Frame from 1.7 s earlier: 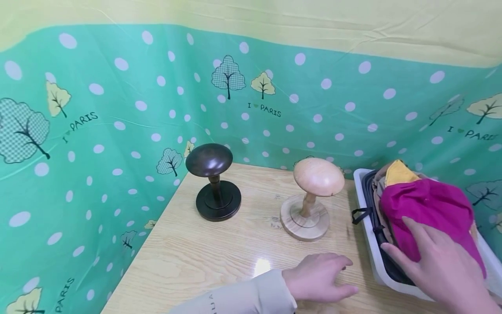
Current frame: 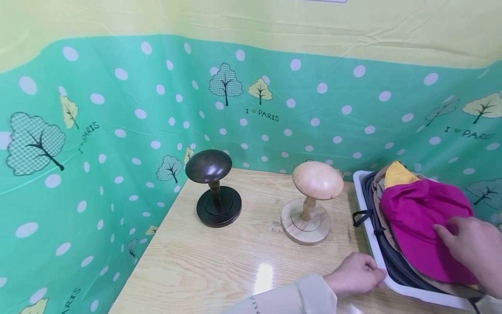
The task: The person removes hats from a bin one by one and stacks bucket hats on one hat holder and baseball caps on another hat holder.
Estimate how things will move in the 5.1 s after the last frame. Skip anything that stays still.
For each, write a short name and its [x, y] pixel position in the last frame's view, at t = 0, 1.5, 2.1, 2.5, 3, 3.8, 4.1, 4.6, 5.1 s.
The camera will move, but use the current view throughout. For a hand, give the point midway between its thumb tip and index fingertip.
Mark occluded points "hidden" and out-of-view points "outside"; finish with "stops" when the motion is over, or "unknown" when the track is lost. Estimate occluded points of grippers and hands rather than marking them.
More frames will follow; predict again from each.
magenta baseball cap: [428, 227] [415, 221] [406, 228] [402, 225] [397, 218] [349, 179] [331, 175] [321, 184] [314, 194]
left hand: [384, 279] [378, 243] [375, 246] [366, 240] [357, 230] [309, 184] [294, 174] [284, 184] [280, 203]
right hand: [449, 229] [446, 220] [435, 238] [447, 240] [427, 235] [374, 195] [357, 190] [347, 198] [338, 217]

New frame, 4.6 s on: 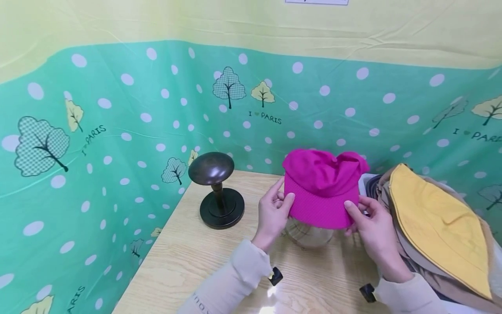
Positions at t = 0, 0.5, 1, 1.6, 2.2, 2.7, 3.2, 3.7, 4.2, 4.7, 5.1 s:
magenta baseball cap: [323, 186] [317, 195] [315, 202] [316, 208] stops
yellow bucket hat: [440, 227] [440, 227] [440, 227] [440, 227] [440, 227] [440, 227] [440, 227] [440, 227] [440, 227] [440, 227] [462, 212]
left hand: [286, 186] [283, 205] [284, 210] [284, 221] [282, 228] [298, 242] [330, 258] [359, 268] [377, 268] [383, 266] [383, 266]
right hand: [351, 200] [342, 219] [340, 224] [338, 231] [337, 244] [334, 263] [344, 267] [376, 241] [390, 221] [400, 211] [404, 209]

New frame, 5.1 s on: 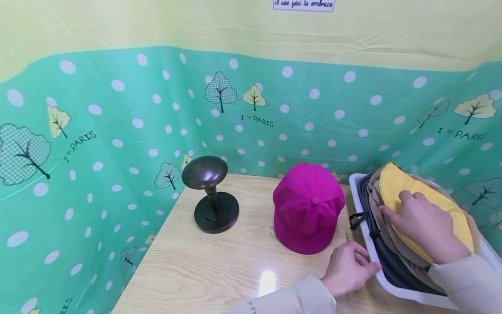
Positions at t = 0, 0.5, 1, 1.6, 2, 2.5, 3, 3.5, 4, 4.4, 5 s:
yellow bucket hat: [436, 202] [438, 205] [436, 203] [428, 198] [416, 194] [411, 209] [404, 214] [400, 213] [399, 214] [396, 218] [388, 198]
left hand: [375, 263] [377, 266] [377, 266] [377, 267] [375, 265] [381, 238] [382, 235] [380, 237] [374, 240] [375, 248] [371, 226]
right hand: [393, 206] [395, 215] [398, 218] [409, 218] [411, 221] [392, 232] [377, 238] [380, 241] [394, 248] [402, 243] [419, 229]

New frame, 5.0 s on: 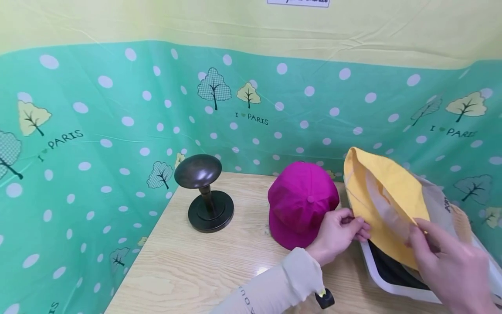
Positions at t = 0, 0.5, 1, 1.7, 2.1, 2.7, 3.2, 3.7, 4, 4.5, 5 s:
yellow bucket hat: [388, 201] [384, 206] [381, 228] [355, 221] [320, 213] [284, 215] [258, 221] [236, 213] [221, 197] [209, 184] [204, 181]
left hand: [366, 224] [357, 224] [349, 219] [321, 204] [289, 198] [250, 203] [223, 207] [202, 201] [187, 189] [172, 176] [163, 174]
right hand: [414, 228] [432, 226] [413, 223] [383, 212] [348, 204] [314, 201] [291, 206] [263, 207] [247, 193] [236, 182] [233, 182]

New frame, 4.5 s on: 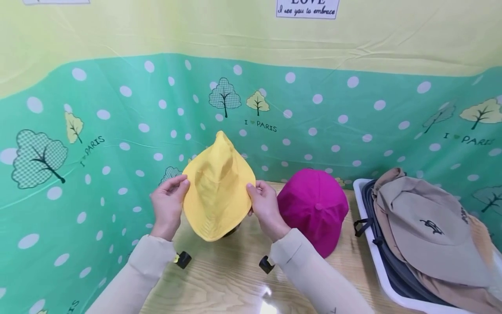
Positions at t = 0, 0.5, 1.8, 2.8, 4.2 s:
yellow bucket hat: [218, 188] [214, 185] [214, 197] stops
left hand: [183, 179] [176, 177] [180, 202] [168, 206] [272, 241]
right hand: [244, 187] [241, 186] [244, 200] [244, 226] [328, 246]

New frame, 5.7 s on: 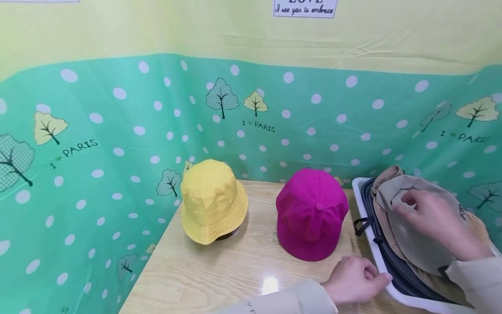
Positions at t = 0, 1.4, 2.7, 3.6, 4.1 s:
gray baseball cap with black logo: [428, 229] [424, 214] [400, 201] [385, 222] [385, 222]
left hand: [385, 283] [386, 279] [392, 245] [376, 244] [363, 239]
right hand: [396, 205] [411, 209] [408, 214] [397, 220] [423, 225]

